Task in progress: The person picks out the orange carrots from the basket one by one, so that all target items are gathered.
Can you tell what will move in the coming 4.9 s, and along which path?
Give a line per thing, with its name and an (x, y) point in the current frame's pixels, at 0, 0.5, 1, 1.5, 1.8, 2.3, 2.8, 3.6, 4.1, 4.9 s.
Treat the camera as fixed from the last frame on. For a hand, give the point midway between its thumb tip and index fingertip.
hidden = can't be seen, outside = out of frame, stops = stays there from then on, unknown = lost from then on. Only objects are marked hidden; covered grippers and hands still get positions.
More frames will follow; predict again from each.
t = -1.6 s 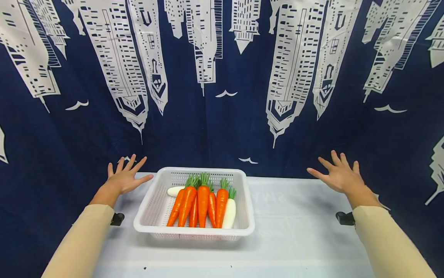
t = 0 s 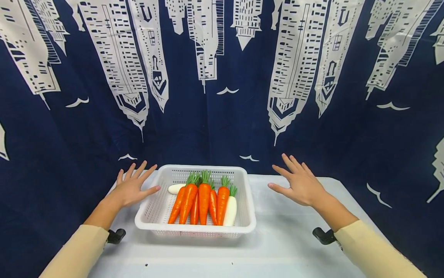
left hand: (163, 177) (164, 179) (160, 183) (156, 186) (156, 187) stops
right hand: (276, 176) (260, 182) (246, 186) (233, 187) (228, 184) (224, 180) (224, 182) (224, 191) stops

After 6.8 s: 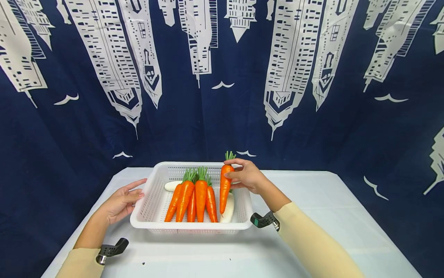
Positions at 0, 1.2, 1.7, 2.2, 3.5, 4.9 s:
orange carrot: (225, 185) (242, 181) (255, 184) (264, 189) (265, 203) (263, 203)
right hand: (228, 170) (248, 166) (260, 169) (269, 174) (269, 191) (268, 193)

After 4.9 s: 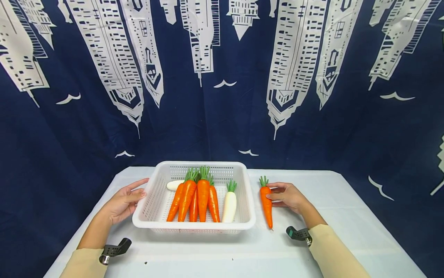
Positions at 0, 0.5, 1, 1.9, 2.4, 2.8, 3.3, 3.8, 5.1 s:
right hand: (271, 192) (271, 192) (272, 187) (253, 180) (235, 185) (225, 186) (214, 184) (209, 181) (204, 186)

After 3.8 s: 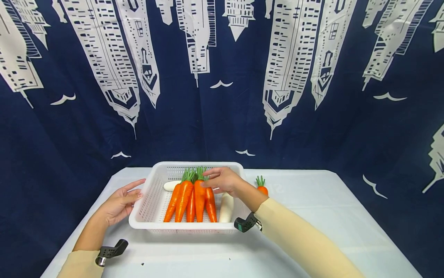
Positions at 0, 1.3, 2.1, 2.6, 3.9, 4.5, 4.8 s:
orange carrot: (200, 198) (200, 197) (200, 198) (203, 193) (217, 186) (224, 188) (228, 187)
right hand: (206, 181) (201, 186) (202, 187) (205, 180) (218, 171) (226, 172) (231, 172)

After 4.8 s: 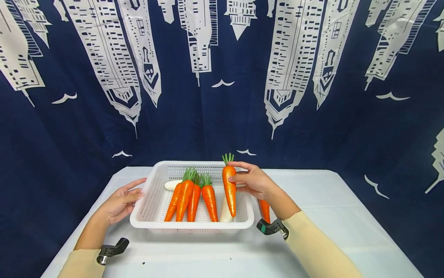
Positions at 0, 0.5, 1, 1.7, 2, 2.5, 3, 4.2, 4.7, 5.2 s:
orange carrot: (230, 187) (242, 188) (251, 188) (266, 188) (272, 189) (280, 193) (279, 199) (276, 203) stops
right hand: (232, 171) (243, 171) (255, 171) (269, 172) (275, 173) (282, 179) (281, 186) (279, 192) stops

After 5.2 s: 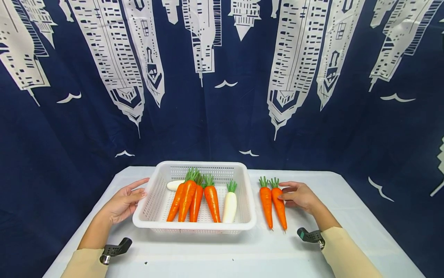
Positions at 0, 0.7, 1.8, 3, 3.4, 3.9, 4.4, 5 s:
right hand: (283, 192) (271, 181) (234, 183) (213, 188) (212, 190) stops

